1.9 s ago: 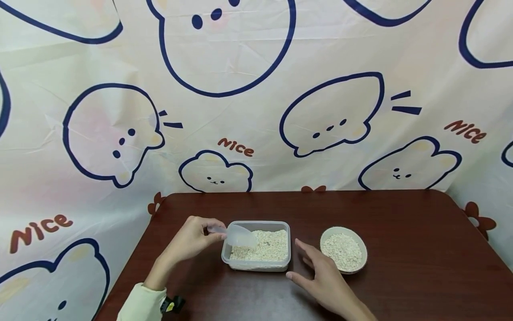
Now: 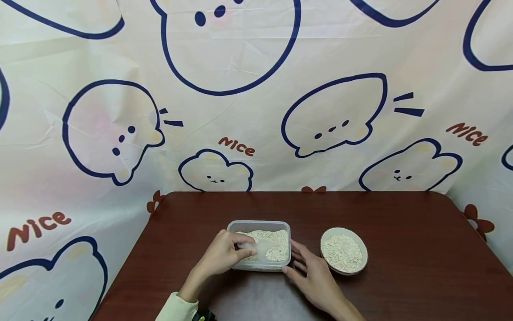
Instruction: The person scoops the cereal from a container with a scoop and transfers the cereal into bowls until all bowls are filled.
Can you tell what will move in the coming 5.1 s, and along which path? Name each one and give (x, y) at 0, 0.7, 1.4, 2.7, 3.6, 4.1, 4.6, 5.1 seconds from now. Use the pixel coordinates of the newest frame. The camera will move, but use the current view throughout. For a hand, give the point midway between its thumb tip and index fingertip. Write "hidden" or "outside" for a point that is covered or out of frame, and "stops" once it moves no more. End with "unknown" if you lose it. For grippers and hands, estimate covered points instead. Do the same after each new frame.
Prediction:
translucent plastic scoop: (260, 250) (259, 245) (249, 238) (285, 229) (319, 230) (325, 233) (321, 229) (320, 227)
left hand: (251, 251) (246, 246) (232, 241) (266, 230) (300, 229) (310, 229) (307, 226) (305, 225)
right hand: (279, 253) (279, 254) (283, 254) (325, 250) (353, 252) (350, 257) (351, 258) unknown

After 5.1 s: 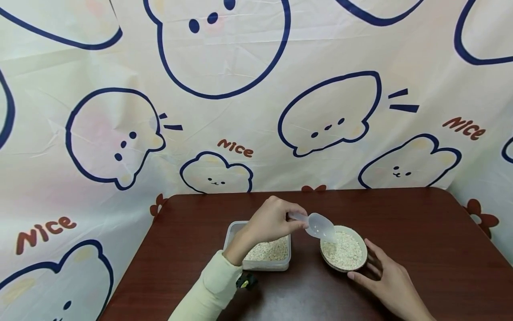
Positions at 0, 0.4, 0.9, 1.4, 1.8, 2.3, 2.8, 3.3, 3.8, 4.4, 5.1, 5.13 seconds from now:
translucent plastic scoop: (317, 226) (313, 224) (272, 217) (241, 227) (234, 230) (231, 236) (250, 242) (266, 245) (265, 243) (250, 234) (250, 227) (251, 227)
left hand: (303, 223) (295, 222) (254, 219) (226, 229) (219, 231) (219, 235) (238, 243) (254, 245) (251, 244) (235, 238) (232, 230) (233, 229)

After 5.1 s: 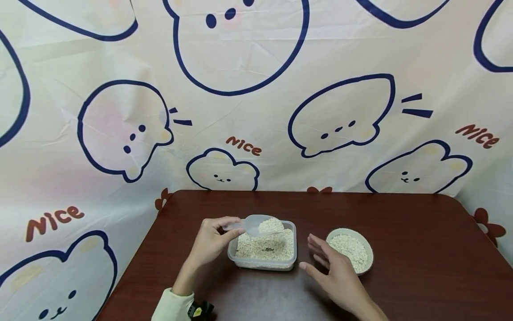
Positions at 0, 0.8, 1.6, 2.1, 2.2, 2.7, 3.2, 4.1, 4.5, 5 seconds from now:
translucent plastic scoop: (257, 226) (294, 223) (328, 229) (332, 233) (332, 233) (331, 232) (331, 229) (311, 221) (285, 216) (259, 221)
left hand: (239, 227) (276, 224) (310, 227) (317, 230) (317, 230) (316, 227) (316, 225) (293, 220) (268, 218) (243, 222)
right hand: (299, 249) (334, 247) (358, 251) (358, 255) (358, 256) (358, 258) (358, 258) (359, 257) (356, 251) (332, 247)

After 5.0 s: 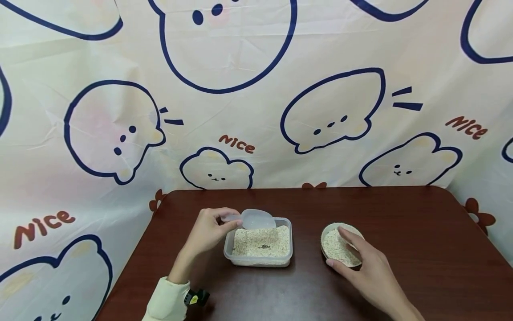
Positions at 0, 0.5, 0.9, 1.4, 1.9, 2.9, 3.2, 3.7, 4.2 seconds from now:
translucent plastic scoop: (253, 219) (242, 224) (239, 228) (257, 233) (268, 236) (255, 225) (266, 220) (296, 219) (319, 225)
left hand: (238, 221) (226, 226) (225, 229) (243, 233) (256, 238) (238, 227) (249, 224) (278, 220) (301, 224)
right hand: (327, 243) (293, 251) (283, 250) (280, 248) (280, 247) (290, 246) (300, 244) (326, 242) (351, 245)

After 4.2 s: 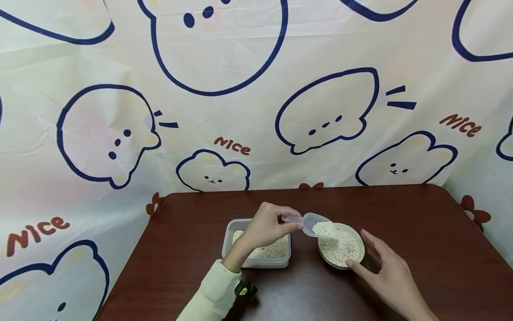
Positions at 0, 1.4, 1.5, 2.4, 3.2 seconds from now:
translucent plastic scoop: (315, 226) (317, 222) (317, 222) (291, 220) (244, 237)
left hand: (297, 225) (301, 221) (301, 221) (274, 221) (230, 237)
right hand: (347, 245) (349, 251) (350, 252) (355, 252) (367, 253)

